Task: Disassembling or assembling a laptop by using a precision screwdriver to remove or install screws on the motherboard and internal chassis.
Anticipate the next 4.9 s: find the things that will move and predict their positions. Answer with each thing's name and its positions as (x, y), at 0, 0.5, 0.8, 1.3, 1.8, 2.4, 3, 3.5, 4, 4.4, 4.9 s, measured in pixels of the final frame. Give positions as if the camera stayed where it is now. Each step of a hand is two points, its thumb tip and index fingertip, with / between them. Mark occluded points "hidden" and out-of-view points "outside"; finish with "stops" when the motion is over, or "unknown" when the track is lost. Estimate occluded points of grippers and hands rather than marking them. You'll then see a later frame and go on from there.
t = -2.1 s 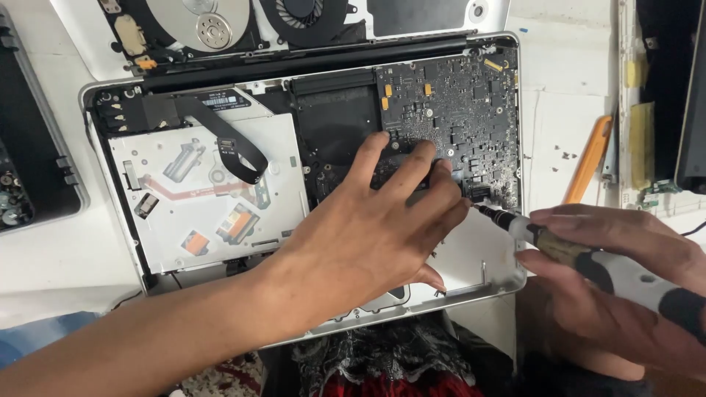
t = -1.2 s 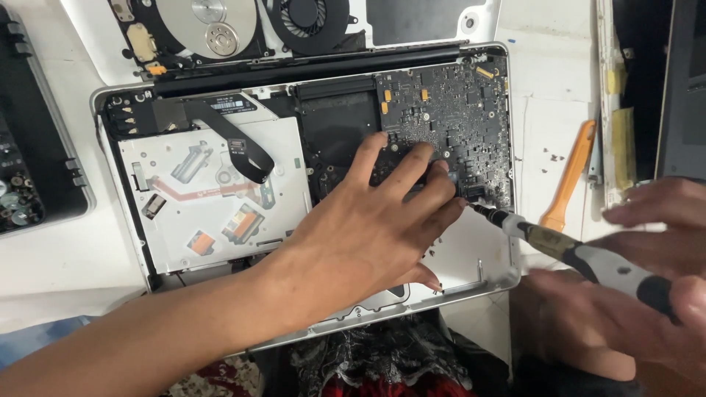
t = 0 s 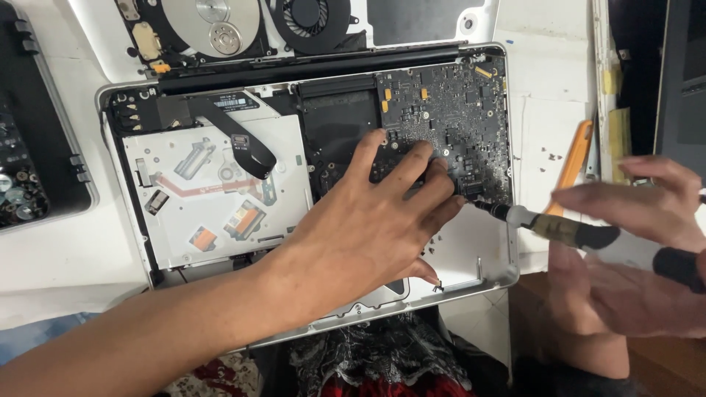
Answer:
black and white precision screwdriver: (585, 236) (587, 239) (585, 247) (636, 229) (608, 274) (594, 281) (609, 273) (592, 286) (608, 318) (601, 329) (598, 337)
left hand: (427, 282)/(447, 191) (426, 279)/(449, 189) (431, 279)/(449, 188) (427, 275)/(470, 187) (437, 279)/(462, 187) (454, 263)/(476, 208) (454, 227)/(454, 222) (443, 230)/(448, 222) (445, 222)/(461, 209) (469, 231)/(477, 202) (469, 231)/(477, 209)
right hand: (574, 229)/(658, 249) (567, 244)/(599, 203) (560, 238)/(681, 263) (659, 228)/(653, 239) (596, 279)/(633, 270) (574, 286)/(602, 272) (592, 276)/outside (574, 295)/(651, 321) (608, 333)/(626, 295) (618, 367)/(594, 306) (578, 352)/(597, 308)

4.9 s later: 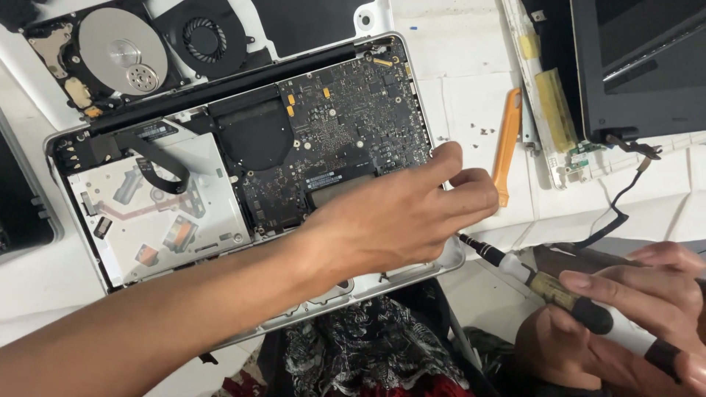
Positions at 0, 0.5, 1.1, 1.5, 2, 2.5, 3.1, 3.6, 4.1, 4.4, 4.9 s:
black and white precision screwdriver: (574, 304) (584, 322) (569, 299) (532, 232) (513, 218) (555, 214) (535, 223) (494, 265) (486, 266) (498, 245) (453, 229)
left hand: (413, 209)/(416, 186) (404, 205)/(410, 197) (388, 208)/(384, 201) (374, 170)/(377, 178) (359, 174)/(366, 178) (385, 250)/(389, 223) (356, 250)/(352, 232) (321, 244)/(318, 234) (320, 248)/(315, 235) (312, 241)/(305, 238) (303, 233)/(289, 219)
right hand: (557, 324)/(568, 273) (578, 355)/(577, 291) (550, 282)/(672, 345) (518, 227)/(616, 255) (503, 210)/(601, 233) (566, 217)/(631, 190) (545, 229)/(616, 200) (504, 268)/(524, 242) (491, 267)/(505, 250) (502, 253)/(584, 255) (459, 225)/(474, 227)

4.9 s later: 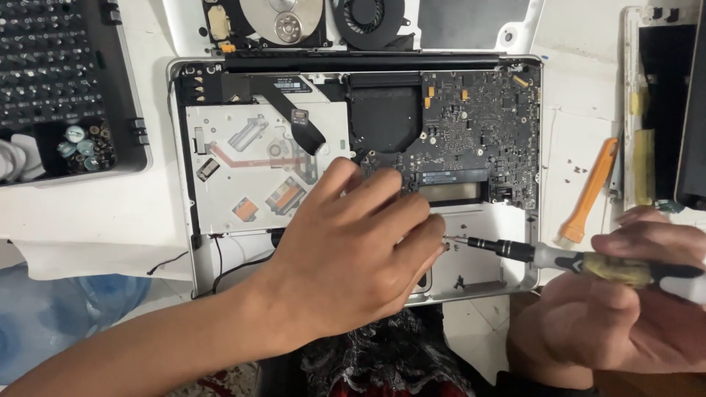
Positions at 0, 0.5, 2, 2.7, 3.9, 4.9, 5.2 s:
black and white precision screwdriver: (612, 269) (560, 237) (500, 246) (509, 254) (502, 237) (587, 213) (656, 242)
left hand: (438, 238)/(428, 222) (373, 223)/(391, 199) (361, 223)/(370, 214) (358, 231)/(372, 216) (364, 225)/(379, 207) (363, 225)/(382, 204) (367, 228)/(400, 197)
right hand: (632, 268)/(631, 271) (524, 241)/(531, 221) (511, 312)/(466, 242) (502, 272)/(499, 243) (503, 257)/(564, 245) (572, 216)/(581, 203) (693, 241)/(669, 250)

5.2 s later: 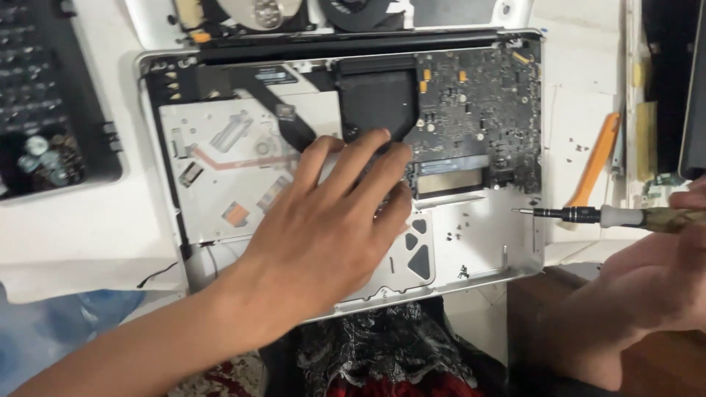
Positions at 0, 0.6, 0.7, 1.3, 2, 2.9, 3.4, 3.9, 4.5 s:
black and white precision screwdriver: (662, 219) (611, 260) (608, 272) (606, 265) (608, 263) (613, 265) (613, 270) (591, 268) (616, 274)
left hand: (367, 225)/(399, 191) (426, 250)/(432, 237) (428, 252)/(430, 239) (442, 247)/(442, 232) (473, 241)/(458, 239) (471, 234)/(466, 236) (475, 233)/(465, 242) (479, 240)/(456, 249) (461, 227)/(454, 244)
right hand: (701, 217)/(675, 227) (627, 261)/outside (620, 267)/outside (623, 275)/outside (633, 270)/outside (630, 270)/(705, 274) (636, 278)/outside (633, 298)/(664, 292) (611, 273)/outside

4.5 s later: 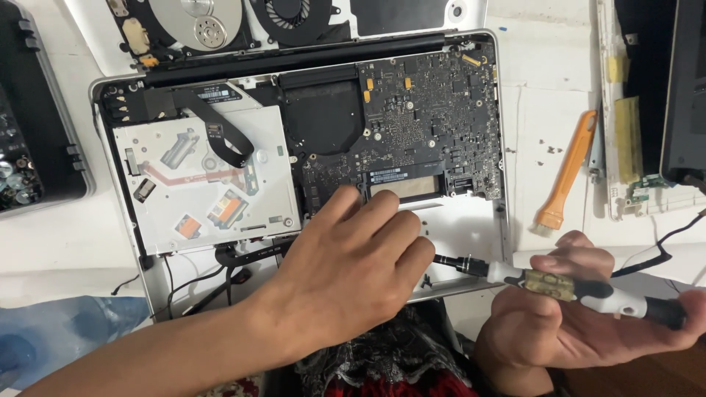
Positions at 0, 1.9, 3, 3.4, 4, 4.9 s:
black and white precision screwdriver: (563, 288) (622, 19) (603, 27) (599, 32) (593, 38) (588, 33)
left hand: (404, 237)/(397, 255) (424, 169)/(427, 112) (419, 161)/(418, 116) stops
right hand: (559, 286)/(670, 286) (593, 23)/outside (569, 29)/(635, 3) (566, 36)/(588, 37) (556, 42)/(593, 44) (561, 31)/(582, 32)

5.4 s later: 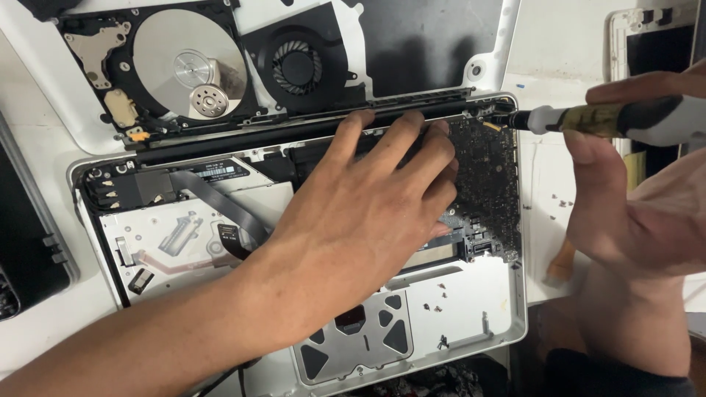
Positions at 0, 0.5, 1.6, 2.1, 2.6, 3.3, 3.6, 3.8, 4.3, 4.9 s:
black and white precision screwdriver: (609, 119) (609, 117) (622, 117) (631, 95) (646, 94) (661, 114) (657, 114) (646, 116) (636, 118) (519, 285)
left hand: (436, 231)/(435, 179) (438, 234)/(438, 179) (427, 242)/(447, 172) (399, 237)/(432, 173) (401, 238)/(426, 178) (400, 235)/(429, 178) (399, 235)/(428, 178) (399, 235)/(428, 178) (396, 233)/(422, 179) (391, 230)/(414, 183)
right hand: (577, 113)/(606, 117) (576, 124)/(624, 91) (557, 120)/outside (577, 105)/outside (584, 96)/outside (582, 108)/outside (572, 111)/outside (567, 103)/outside outside/(654, 123) (495, 322)/(516, 277)

